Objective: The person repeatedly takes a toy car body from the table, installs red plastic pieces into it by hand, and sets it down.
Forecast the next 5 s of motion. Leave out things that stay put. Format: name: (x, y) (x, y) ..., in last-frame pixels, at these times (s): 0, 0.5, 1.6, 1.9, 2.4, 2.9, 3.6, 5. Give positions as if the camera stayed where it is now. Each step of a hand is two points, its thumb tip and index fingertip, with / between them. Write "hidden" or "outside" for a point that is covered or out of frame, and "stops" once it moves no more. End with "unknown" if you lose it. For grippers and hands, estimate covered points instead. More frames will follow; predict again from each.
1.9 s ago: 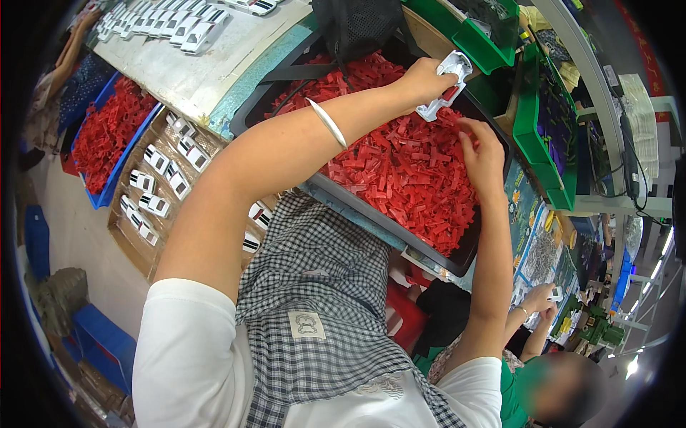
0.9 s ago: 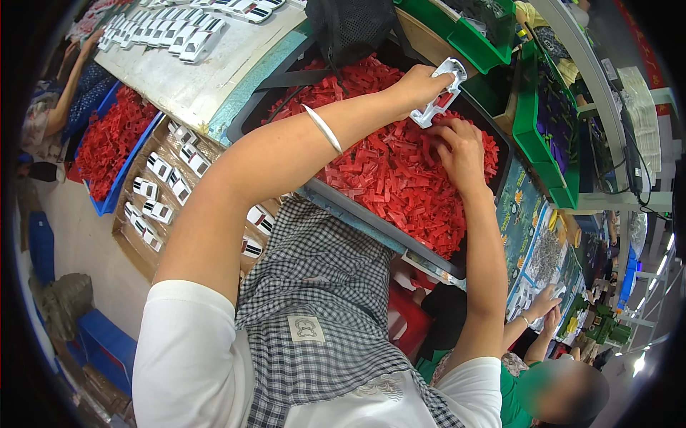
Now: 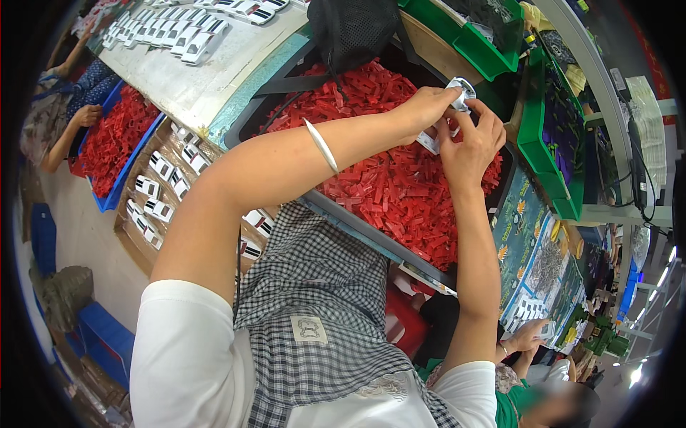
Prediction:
white toy car body: (448, 113) (450, 118) (449, 129) (449, 131) (450, 132) (435, 51) (222, 35) (224, 31)
white toy car body: hidden hidden hidden hidden hidden hidden (508, 263) (494, 271)
red plastic piece: (449, 112) (449, 108) (452, 121) (453, 123) (453, 125) (438, 49) hidden hidden
left hand: (457, 90)/(464, 108) (452, 86)/(464, 106) (454, 121)/(453, 121) (454, 122)/(453, 121) (455, 126)/(452, 122) (434, 40)/(436, 39) (235, 51)/(238, 30) (485, 273)/(505, 269)
right hand: (446, 121)/(452, 117) (453, 120)/(458, 116) (460, 118)/(471, 103) (459, 118)/(470, 104) (457, 120)/(467, 107) (455, 115)/(460, 105) (440, 125)/(444, 116) (416, 121)/(418, 117)

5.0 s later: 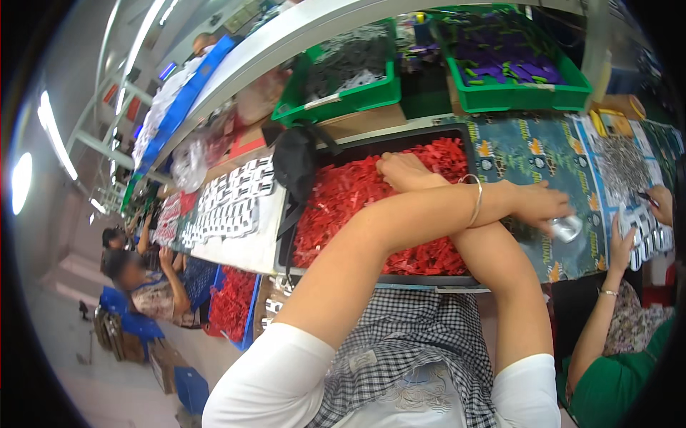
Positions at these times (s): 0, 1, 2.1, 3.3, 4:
white toy car body: (564, 227) (354, 164) (368, 174) (375, 179) (254, 206)
red plastic piece: hidden (404, 167) (373, 165) (380, 169) hidden
left hand: (546, 238)/(567, 216) (338, 149)/(364, 149) (365, 158)/(375, 155) (380, 170)/(381, 168) (269, 206)/(254, 195)
right hand: (388, 178)/(386, 174) (412, 173)/(404, 172) (378, 168)/(375, 158) (382, 168)/(381, 154) (396, 183)/(389, 168)

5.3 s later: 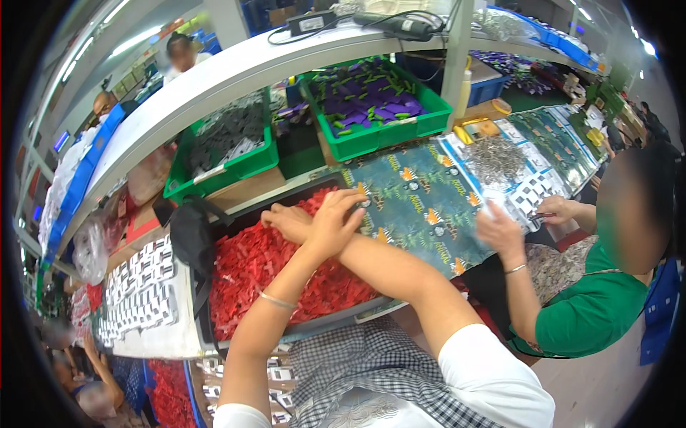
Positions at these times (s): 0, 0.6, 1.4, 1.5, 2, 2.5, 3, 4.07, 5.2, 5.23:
white toy car body: hidden (440, 235) (302, 195) (247, 219) (254, 223) (259, 225) (260, 225) (266, 231) (171, 298) (171, 298)
red plastic piece: hidden hidden hidden (265, 200) (259, 217) (264, 215) (267, 212) (274, 217) hidden hidden
left hand: (361, 214)/(363, 201) (425, 238)/(455, 227) (267, 182)/(297, 170) (223, 209)/(248, 194) (247, 210)/(262, 207) (252, 210)/(265, 204) (267, 211)/(271, 206) (274, 216)/(273, 210) (189, 294)/(174, 283) (189, 295)/(175, 284)
right hand: (275, 224)/(267, 223) (282, 234)/(285, 236) (291, 185)/(281, 186) (272, 193)/(271, 189) (268, 218)/(263, 213) (272, 218)/(270, 214) (274, 213)/(269, 182) (275, 214)/(269, 198) (283, 204)/(276, 193) (283, 205)/(275, 195)

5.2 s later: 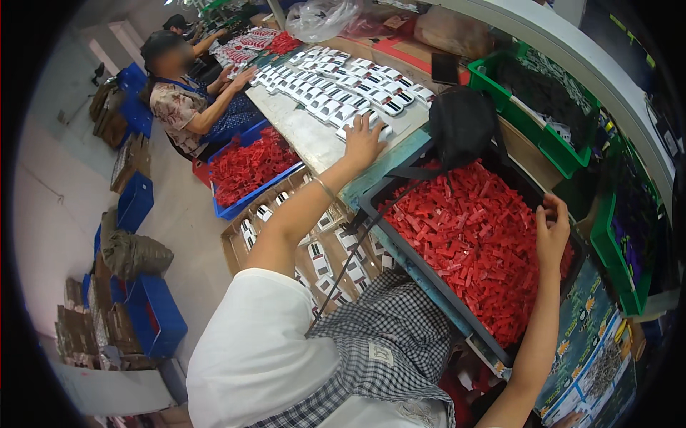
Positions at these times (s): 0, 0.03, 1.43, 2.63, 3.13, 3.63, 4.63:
white toy car body: (372, 128) (371, 128) (360, 121) stops
left hand: (383, 142)/(384, 121) (382, 143)/(382, 122) (522, 229)/(528, 212) (540, 210)/(543, 198) (538, 205)/(538, 199) stops
right hand: (541, 209)/(547, 196) (540, 210)/(545, 197) (533, 221)/(538, 218) (545, 208)/(547, 198) (544, 207)/(545, 202) (550, 204)/(551, 196) (542, 208)/(545, 202)

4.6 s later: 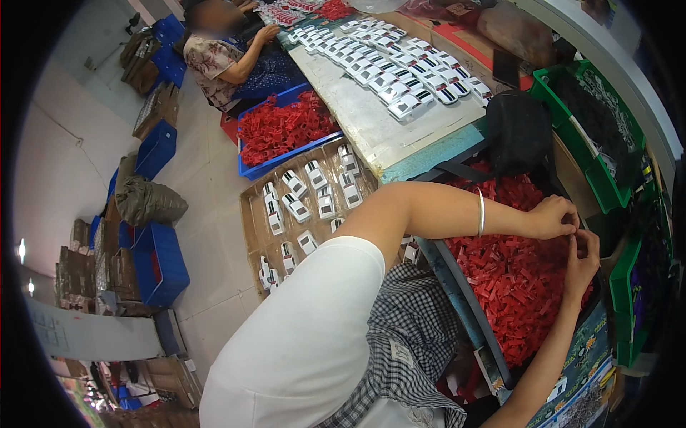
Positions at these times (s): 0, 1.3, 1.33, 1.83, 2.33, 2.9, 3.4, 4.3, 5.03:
white toy car body: (557, 388) (557, 388) (557, 388) (557, 388) (557, 388) (546, 377) (582, 248) (551, 220) (549, 224)
red plastic piece: (576, 232) (575, 232) (571, 229) (563, 222) hidden hidden hidden (559, 218) (559, 219)
left hand: (571, 232)/(570, 227) (573, 225)/(573, 222) (572, 224)/(572, 221) (563, 220)/(565, 218) (575, 249)/(585, 245) (524, 376)/(530, 396) (602, 220)/(609, 232) (562, 184)/(567, 206) (564, 194)/(564, 212)
right hand: (575, 236)/(579, 231) (571, 237)/(575, 229) (570, 235)/(574, 228) (562, 233)/(568, 228) (546, 224)/(548, 219) (553, 229)/(558, 227) (572, 224)/(569, 219) (558, 229)/(561, 227) (555, 228)/(558, 224)

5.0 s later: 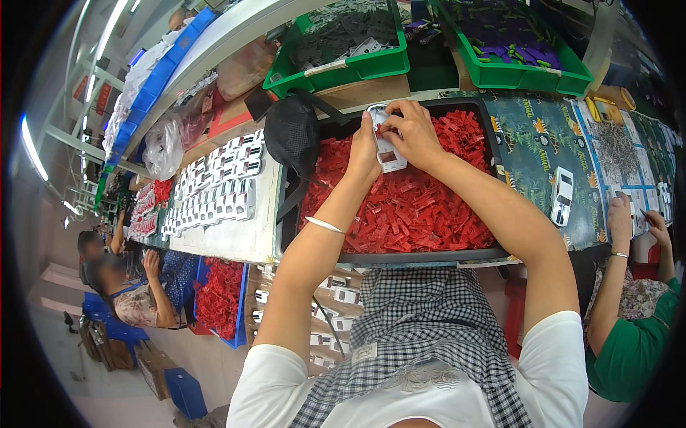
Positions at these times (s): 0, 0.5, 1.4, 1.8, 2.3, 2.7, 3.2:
white toy car body: (386, 138) (385, 136) (387, 134) (391, 136) (390, 139) (395, 138) (412, 117)
red plastic piece: (382, 128) (381, 128) (383, 122) (388, 123) (388, 125) (393, 125) (411, 110)
left hand: (363, 113)/(384, 117) (357, 113)/(383, 115) (384, 123)/(387, 115) (388, 123)/(390, 115) (389, 126)/(391, 121) (393, 126)/(394, 121) (392, 114)/(407, 120)
right hand: (387, 136)/(386, 132) (388, 134)/(386, 130) (389, 125)/(390, 102) (389, 122)/(390, 103) (389, 125)/(392, 107) (393, 124)/(396, 106) (416, 93)/(412, 85)

